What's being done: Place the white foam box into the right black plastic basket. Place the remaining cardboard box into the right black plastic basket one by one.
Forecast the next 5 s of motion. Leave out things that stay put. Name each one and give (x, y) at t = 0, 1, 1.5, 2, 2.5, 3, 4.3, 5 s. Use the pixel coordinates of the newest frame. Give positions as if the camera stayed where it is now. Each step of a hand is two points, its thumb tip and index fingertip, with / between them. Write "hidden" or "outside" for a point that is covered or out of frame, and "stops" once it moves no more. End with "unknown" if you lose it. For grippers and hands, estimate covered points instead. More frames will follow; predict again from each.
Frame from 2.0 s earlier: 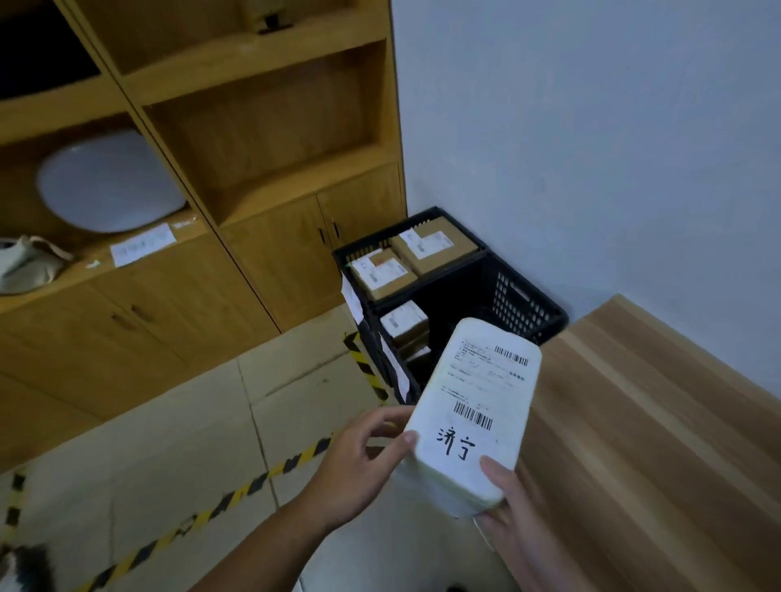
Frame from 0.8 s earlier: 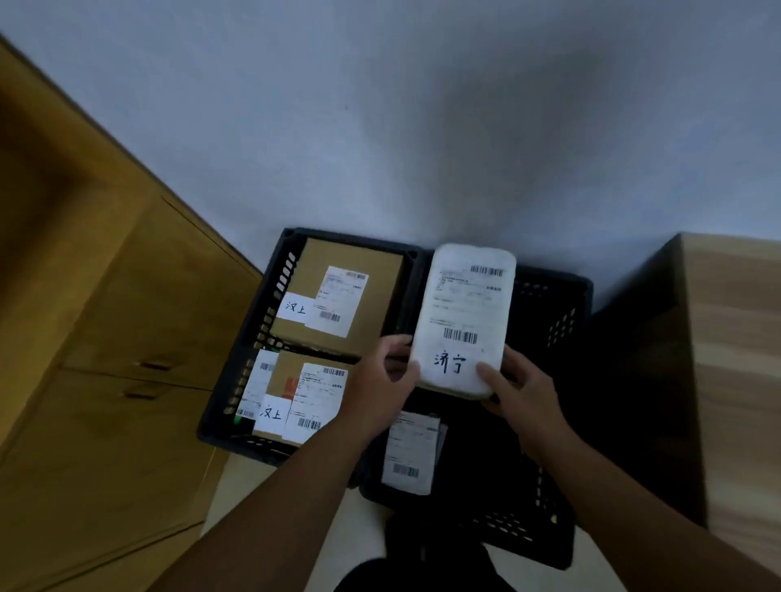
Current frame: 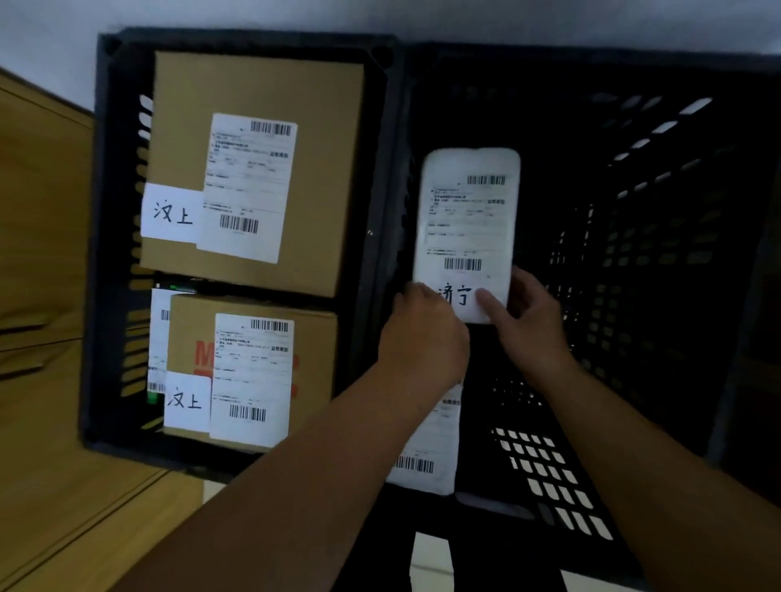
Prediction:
left hand: (450, 315)/(429, 295) (453, 378)/(446, 346) (414, 438)/(401, 396) (406, 444)/(397, 401) (421, 508)/(415, 452) unknown
right hand: (481, 294)/(498, 266) (466, 358)/(449, 370) (455, 361)/(438, 359) (469, 354)/(445, 361) (570, 455)/(587, 417) unknown

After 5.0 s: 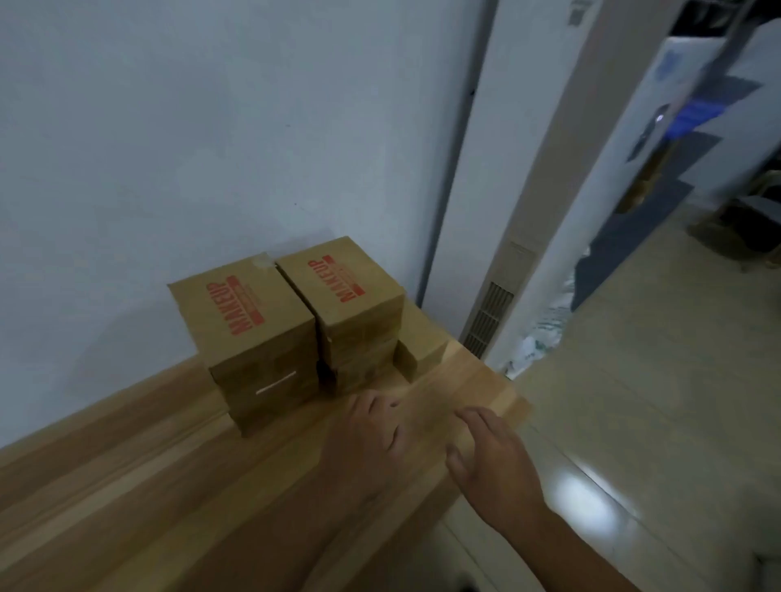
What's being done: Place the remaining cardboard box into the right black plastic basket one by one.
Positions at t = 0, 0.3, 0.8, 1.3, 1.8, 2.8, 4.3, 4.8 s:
long narrow cardboard box: (420, 338) (420, 338) (393, 319) (424, 278) (451, 271) (440, 274) (315, 420) outside
left hand: (400, 423)/(400, 402) (409, 373)/(399, 351) (393, 384)/(378, 372) (402, 369)/(392, 354) (449, 297)/(448, 297) (449, 283)/(438, 276) outside/(307, 563) outside
right hand: (450, 452)/(456, 416) (439, 370)/(440, 345) (415, 351)/(424, 305) (450, 312)/(467, 272) (514, 280)/(493, 279) (501, 284)/(490, 271) (462, 460)/(400, 423) outside

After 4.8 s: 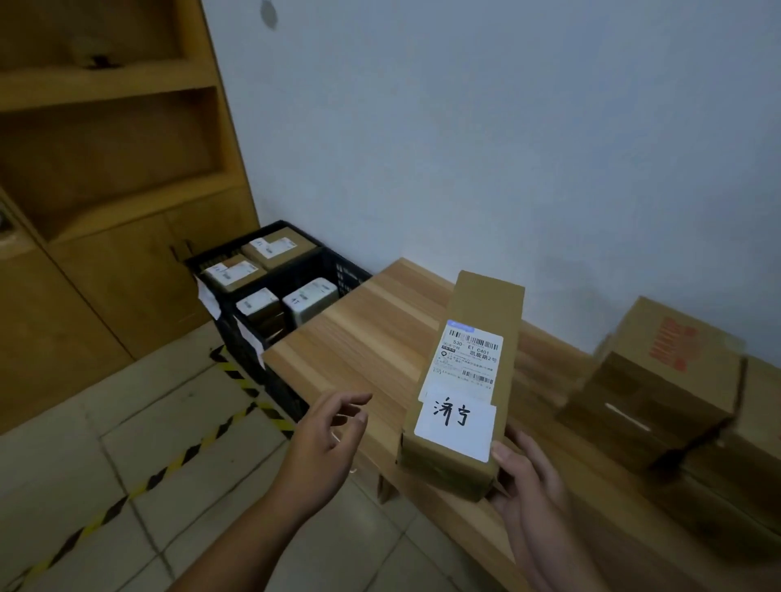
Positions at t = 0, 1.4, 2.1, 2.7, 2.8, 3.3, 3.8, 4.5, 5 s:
long narrow cardboard box: (467, 381) (263, 233) (271, 228) (303, 262) (306, 266) (308, 275) (311, 280) stops
left hand: (362, 412)/(371, 397) (181, 233)/(188, 227) (199, 209)/(206, 207) (233, 249)/(241, 247) (239, 254)/(246, 253) (247, 271)/(254, 271) (246, 271)/(253, 271) (252, 247)/(258, 248) (254, 194)/(269, 198)
right hand: (484, 458)/(497, 426) (253, 242)/(263, 241) (257, 236)/(266, 232) (285, 272)/(299, 271) (287, 275)/(301, 275) (290, 283)/(303, 285) (294, 279)/(312, 287) (291, 258)/(316, 273) (258, 195)/(276, 189)

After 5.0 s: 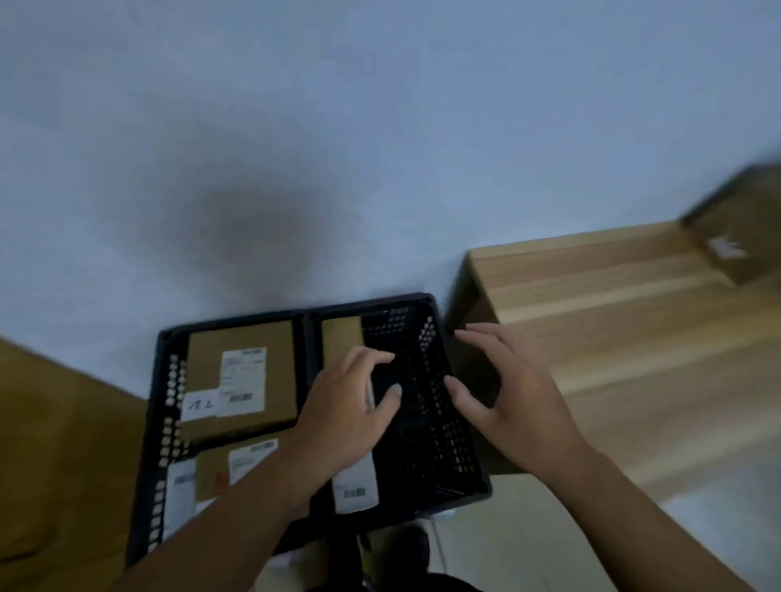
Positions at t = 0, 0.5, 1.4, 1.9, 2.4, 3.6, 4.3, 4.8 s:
left hand: (400, 383)/(396, 357) (758, 482)/(749, 434) outside outside outside outside outside outside
right hand: (450, 381)/(459, 336) outside outside outside outside outside outside outside

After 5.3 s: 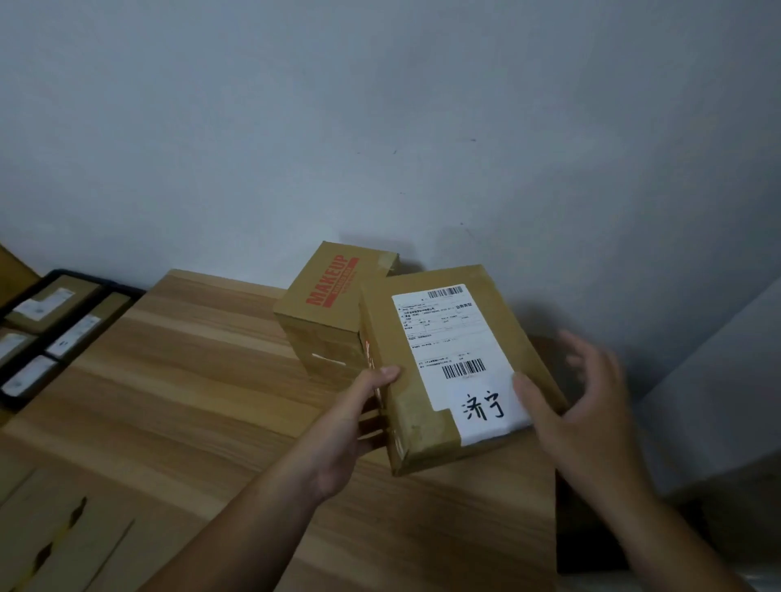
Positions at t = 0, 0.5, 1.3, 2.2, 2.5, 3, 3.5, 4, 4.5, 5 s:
MAKEUP cardboard box: (458, 364) (278, 385) outside outside outside (43, 325) (87, 327) (94, 333) (107, 344) (124, 345)
left hand: (398, 382)/(405, 386) (177, 401)/(217, 398) outside outside outside (16, 331)/(28, 327) (58, 344)/(70, 334) (65, 357)/(72, 341) (78, 370)/(87, 359) (100, 361)/(107, 356)
right hand: (509, 384)/(525, 349) (323, 430)/(330, 417) outside outside outside (32, 346)/(65, 343) (80, 349)/(104, 348) (88, 354)/(111, 357) (103, 366)/(122, 370) (125, 365)/(146, 373)

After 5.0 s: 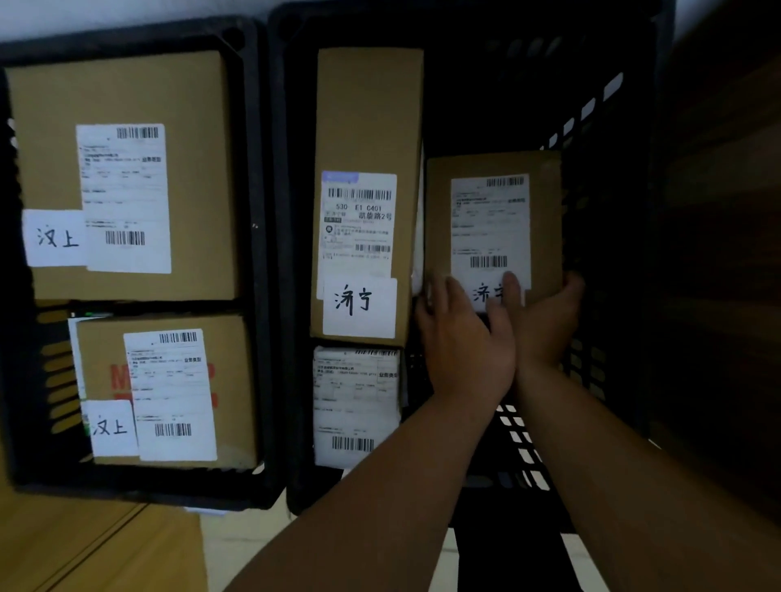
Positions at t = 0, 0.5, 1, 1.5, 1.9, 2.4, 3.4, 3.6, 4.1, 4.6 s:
MAKEUP cardboard box: (494, 229) (487, 254) (489, 198) (490, 187) (492, 195) (492, 195) hidden hidden hidden hidden
left hand: (490, 302)/(445, 273) (458, 338)/(470, 333) (466, 312)/(451, 280) (471, 305)/(464, 255) (483, 365)/(483, 303) outside unknown
right hand: (506, 275)/(566, 270) (497, 332)/(511, 335) (502, 266)/(496, 282) (516, 263)/(511, 240) (525, 295)/(521, 263) unknown

